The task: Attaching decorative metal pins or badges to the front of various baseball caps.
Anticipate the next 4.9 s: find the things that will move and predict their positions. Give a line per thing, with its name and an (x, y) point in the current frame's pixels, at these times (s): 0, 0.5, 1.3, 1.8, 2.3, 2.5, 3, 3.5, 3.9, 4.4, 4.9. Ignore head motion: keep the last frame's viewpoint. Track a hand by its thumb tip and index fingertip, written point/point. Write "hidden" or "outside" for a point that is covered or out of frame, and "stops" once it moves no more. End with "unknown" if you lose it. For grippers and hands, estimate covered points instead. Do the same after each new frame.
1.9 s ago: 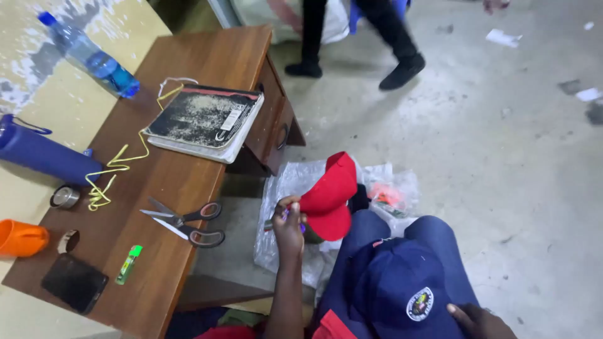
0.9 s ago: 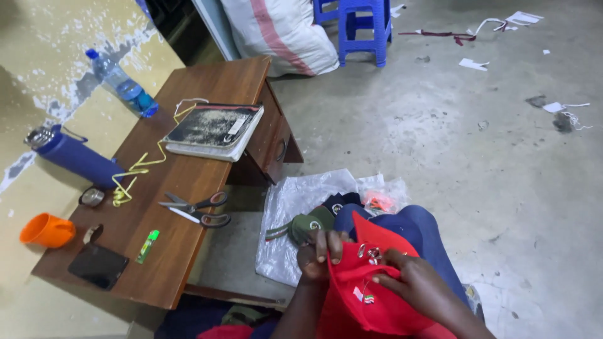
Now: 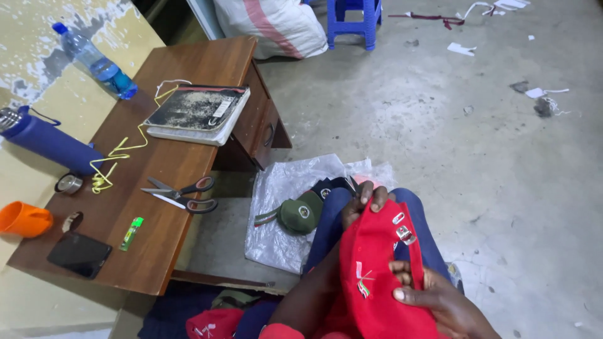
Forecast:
red baseball cap: (382, 271) (390, 262) (386, 248) (349, 239) (341, 238) (348, 242) (382, 228) (380, 223) (384, 222) (385, 218) (384, 223)
small purple thread snips: hidden (359, 196) (351, 275) (362, 288) (333, 268) (342, 280) hidden hidden hidden hidden (336, 251)
left hand: (365, 228)/(367, 230) (376, 203)/(386, 200) (359, 269)/(363, 256) (386, 286)/(386, 253) (353, 262)/(335, 220) (367, 284)/(366, 274) (332, 268)/(352, 253) (374, 258)/(371, 240) (339, 263)/(365, 232) (369, 259)/(378, 228) (369, 262)/(365, 261)
right hand: (396, 287)/(386, 265) (394, 287)/(391, 256) (389, 270)/(385, 250) (366, 273)/(364, 274) (371, 266)/(353, 249) (390, 226)/(348, 236) (396, 255)/(391, 262) (388, 244)/(392, 258) (387, 237)/(402, 253) (387, 235)/(381, 238) (390, 239)/(381, 241)

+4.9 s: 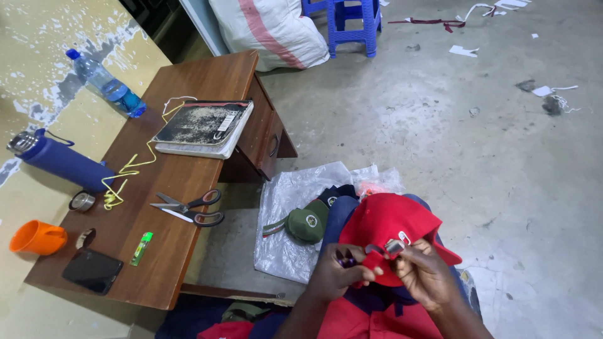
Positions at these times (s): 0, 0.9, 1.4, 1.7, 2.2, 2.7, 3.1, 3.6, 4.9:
red baseball cap: (394, 231) (389, 232) (387, 235) (387, 236) (388, 236) (382, 238) (375, 240) (375, 243) (388, 264)
small purple thread snips: (346, 260) (348, 265) (355, 278) (350, 270) (356, 278) (356, 271) (356, 266) (356, 259) (353, 283)
left hand: (379, 271)/(375, 270) (376, 259)/(378, 270) (385, 271)/(382, 279) (377, 263)/(376, 271) (386, 275)/(383, 284) (374, 271)/(370, 278) (385, 273)/(375, 273) (384, 258)/(381, 256) (381, 270)/(389, 257)
right hand: (400, 246)/(392, 249) (394, 252)/(390, 260) (396, 257)/(398, 261) (397, 260)/(396, 257) (395, 262)/(395, 265) (387, 268)/(391, 270) (382, 277)/(383, 280) (392, 256)/(372, 261) (395, 275)/(379, 256)

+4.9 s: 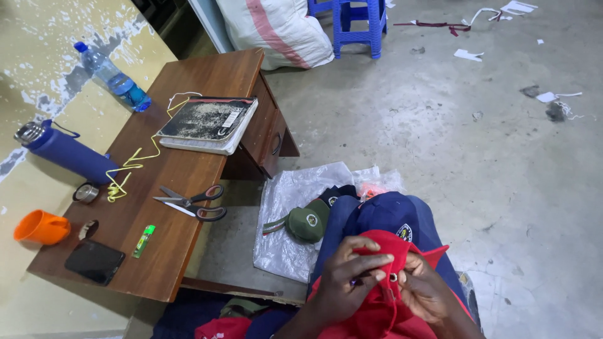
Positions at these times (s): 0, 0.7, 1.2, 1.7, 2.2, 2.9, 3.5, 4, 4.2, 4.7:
red baseball cap: (388, 264) (386, 260) (390, 261) (387, 269) (391, 279) (335, 282) hidden hidden hidden hidden
navy baseball cap: (388, 218) (388, 218) (388, 218) (388, 218) (388, 218) (388, 218) (394, 241) (405, 241) (398, 226) (404, 252)
small purple thread snips: (353, 282) (351, 291) (351, 278) (347, 257) (354, 230) hidden hidden hidden hidden hidden
left hand: (382, 270)/(390, 256) (390, 287)/(387, 278) (380, 271)/(390, 265) (371, 243)/(378, 247) (369, 227)/(380, 212) (309, 226)/(319, 231) (310, 252)/(319, 243) (387, 209)/(381, 200) (370, 205)/(368, 208) (359, 257)/(369, 257)
right hand: (396, 275)/(379, 257) (397, 269)/(384, 256) (393, 273)/(383, 253) (386, 275)/(380, 248) (422, 241)/(408, 234) (362, 229)/(353, 246) (412, 222)/(417, 214) (423, 247)/(430, 228) (453, 233)/(451, 226) (462, 231)/(440, 254)

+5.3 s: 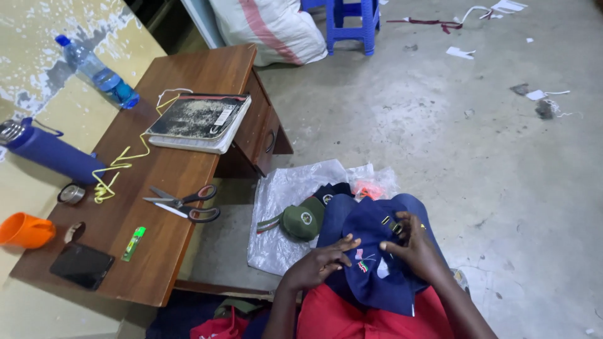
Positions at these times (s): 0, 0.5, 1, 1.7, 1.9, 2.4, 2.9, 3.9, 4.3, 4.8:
navy baseball cap: (379, 254) (382, 256) (386, 260) (401, 240) (392, 242) (392, 239) (397, 257) (407, 268) stops
left hand: (344, 265)/(351, 268) (348, 263)/(359, 262) (345, 262)/(354, 263) (380, 277)/(382, 275) (391, 291)/(406, 275) (375, 268)/(377, 258) (390, 283)/(377, 288) (367, 267)/(356, 280) (368, 267)/(357, 281) (368, 270)/(361, 280)
right hand: (381, 245)/(396, 215) (383, 268)/(395, 248) (406, 236)/(415, 245) (410, 249)/(407, 231) (406, 247)/(408, 228) (391, 247)/(397, 240) (399, 273)/(421, 272) (391, 258)/(382, 260) stops

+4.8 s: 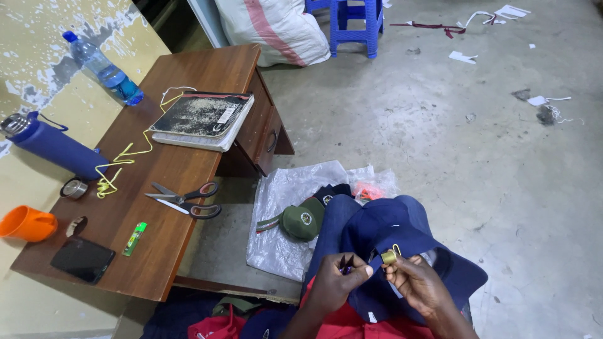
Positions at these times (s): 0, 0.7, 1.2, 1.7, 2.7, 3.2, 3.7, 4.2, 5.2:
small purple thread snips: (347, 268) (344, 269) (352, 269) (354, 278) (355, 265) (362, 252) (355, 250) (354, 262) hidden
left hand: (371, 269)/(364, 277) (367, 268)/(361, 277) (374, 266)/(368, 275) (378, 282)/(376, 284) (378, 269)/(380, 269) (386, 254)/(381, 257) (378, 251)/(376, 254) (373, 258)/(366, 272) (386, 279)/(387, 267)
right hand: (394, 258)/(384, 262) (390, 258)/(383, 264) (386, 263)/(383, 274) (388, 262)/(392, 283) (379, 272)/(393, 289) (371, 283)/(372, 289) (368, 281)/(395, 293) (396, 271)/(394, 264) (398, 260)/(394, 263)

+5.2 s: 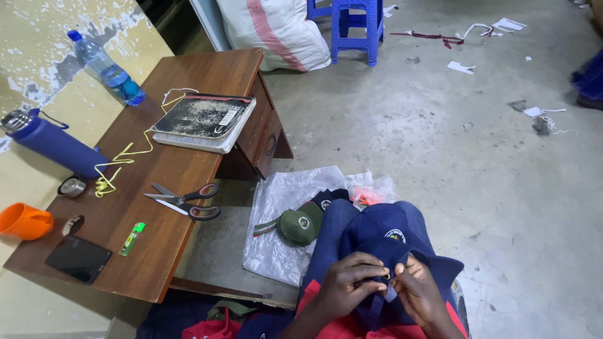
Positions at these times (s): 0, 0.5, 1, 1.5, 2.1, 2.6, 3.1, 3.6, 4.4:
small purple thread snips: hidden hidden hidden (359, 281) (363, 278) (371, 281) (367, 278) (380, 298) hidden
left hand: (385, 285)/(386, 272) (379, 283)/(387, 267) (388, 287)/(384, 271) (372, 271)/(361, 250) (366, 275)/(368, 251) (376, 275)/(376, 255) (377, 275)/(375, 258) (384, 290)/(390, 276) (329, 252)/(346, 240)
right hand: (397, 266)/(392, 269) (398, 265)/(390, 268) (396, 263)/(389, 256) (378, 284)/(374, 282) (383, 265)/(383, 271) (383, 270)/(389, 281) (386, 272)/(383, 278) (384, 266)/(387, 256) (429, 289)/(417, 260)

